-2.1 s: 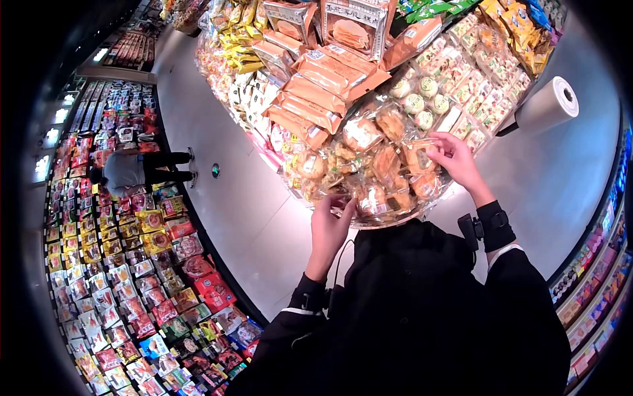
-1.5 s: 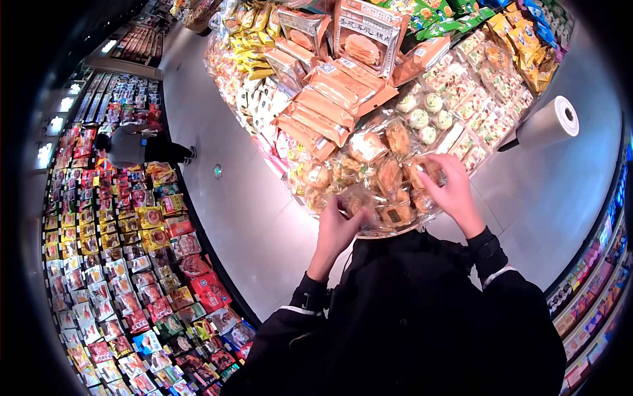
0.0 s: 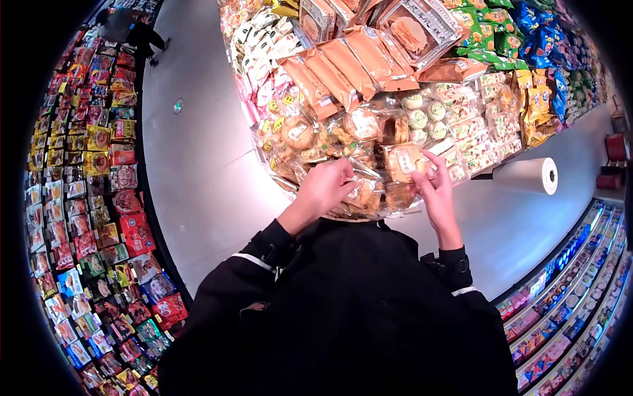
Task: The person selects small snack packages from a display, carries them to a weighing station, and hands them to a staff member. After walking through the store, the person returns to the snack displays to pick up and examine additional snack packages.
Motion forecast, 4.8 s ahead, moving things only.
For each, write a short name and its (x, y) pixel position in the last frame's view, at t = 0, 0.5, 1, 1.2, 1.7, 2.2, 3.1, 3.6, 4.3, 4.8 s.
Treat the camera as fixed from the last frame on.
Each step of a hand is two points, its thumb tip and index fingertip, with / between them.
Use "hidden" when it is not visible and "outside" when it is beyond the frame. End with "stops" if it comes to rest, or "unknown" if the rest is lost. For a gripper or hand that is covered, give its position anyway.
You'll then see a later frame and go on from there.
round pastry in clear wrapper: (404, 161) (386, 152) (386, 152) (386, 152) (386, 152) hidden hidden hidden hidden hidden
left hand: (356, 181)/(346, 174) (311, 190)/(301, 186) (313, 214)/(304, 204) (303, 227)/(291, 219) (261, 278)/(258, 256) (231, 320)/(229, 301) (155, 217)/(157, 208) (140, 153)/(143, 149) (137, 92)/(140, 91) (150, 52)/(153, 49)
right hand: (416, 173)/(424, 151) (396, 161)/(404, 145) (400, 163)/(411, 146) (426, 178)/(422, 166) (361, 234)/(360, 238) (153, 310)/(139, 302) unknown

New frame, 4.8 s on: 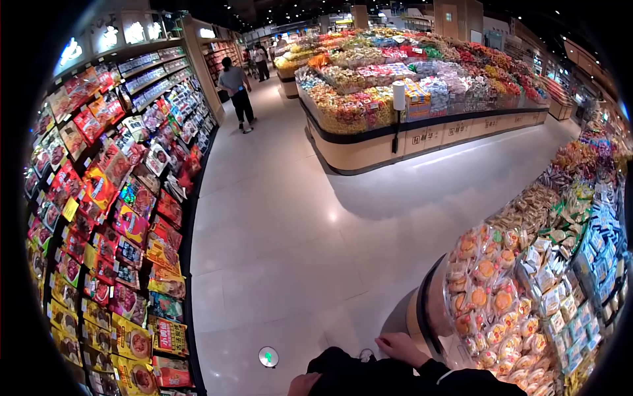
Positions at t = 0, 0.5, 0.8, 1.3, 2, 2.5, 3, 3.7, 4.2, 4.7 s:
gold and white konjac snack packet: hidden hidden hidden hidden hidden hidden (405, 69) (409, 77) (411, 83) (413, 75)
left hand: (317, 383)/(318, 375) (312, 294)/(317, 286) (307, 245)/(314, 239) (324, 176)/(327, 175) (351, 134)/(353, 134) (363, 116)/(366, 116) (394, 107)/(395, 108) (409, 79)/(408, 81) (408, 84)/(406, 86) (409, 76)/(409, 78)
right hand: (377, 339)/(382, 340) (410, 299)/(407, 301) (404, 273)/(402, 278) (401, 236)/(401, 240) (398, 170)/(398, 174) (411, 149)/(411, 153) (434, 162)/(433, 166) (451, 177)/(451, 179) (466, 143)/(466, 149) (466, 132)/(466, 135)

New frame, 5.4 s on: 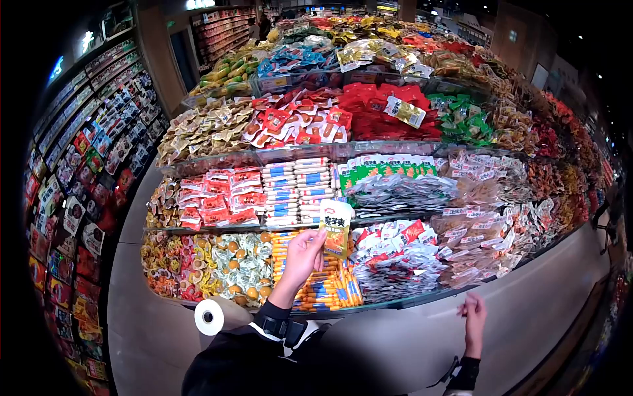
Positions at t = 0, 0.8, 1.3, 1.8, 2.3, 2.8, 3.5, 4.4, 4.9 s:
gold and white konjac snack packet: (334, 226) (360, 216) (376, 210) (354, 204) (381, 207) (393, 42) hidden hidden hidden
gold and white konjac snack packet: (405, 111) (403, 110) (393, 184) (376, 195) (399, 208) (409, 31) (380, 53) hidden hidden
gold and white konjac snack packet: (355, 56) (355, 56) (355, 56) (355, 56) (355, 56) (355, 56) (355, 56) (347, 69) (391, 55)
right hand: (467, 298)/(464, 294) (410, 117)/(418, 125) (410, 199)/(411, 196) (391, 232)/(386, 222) (407, 216)/(403, 216) (411, 37)/(409, 41) (389, 58)/(391, 50) (350, 53)/(355, 54) (404, 39)/(405, 34)

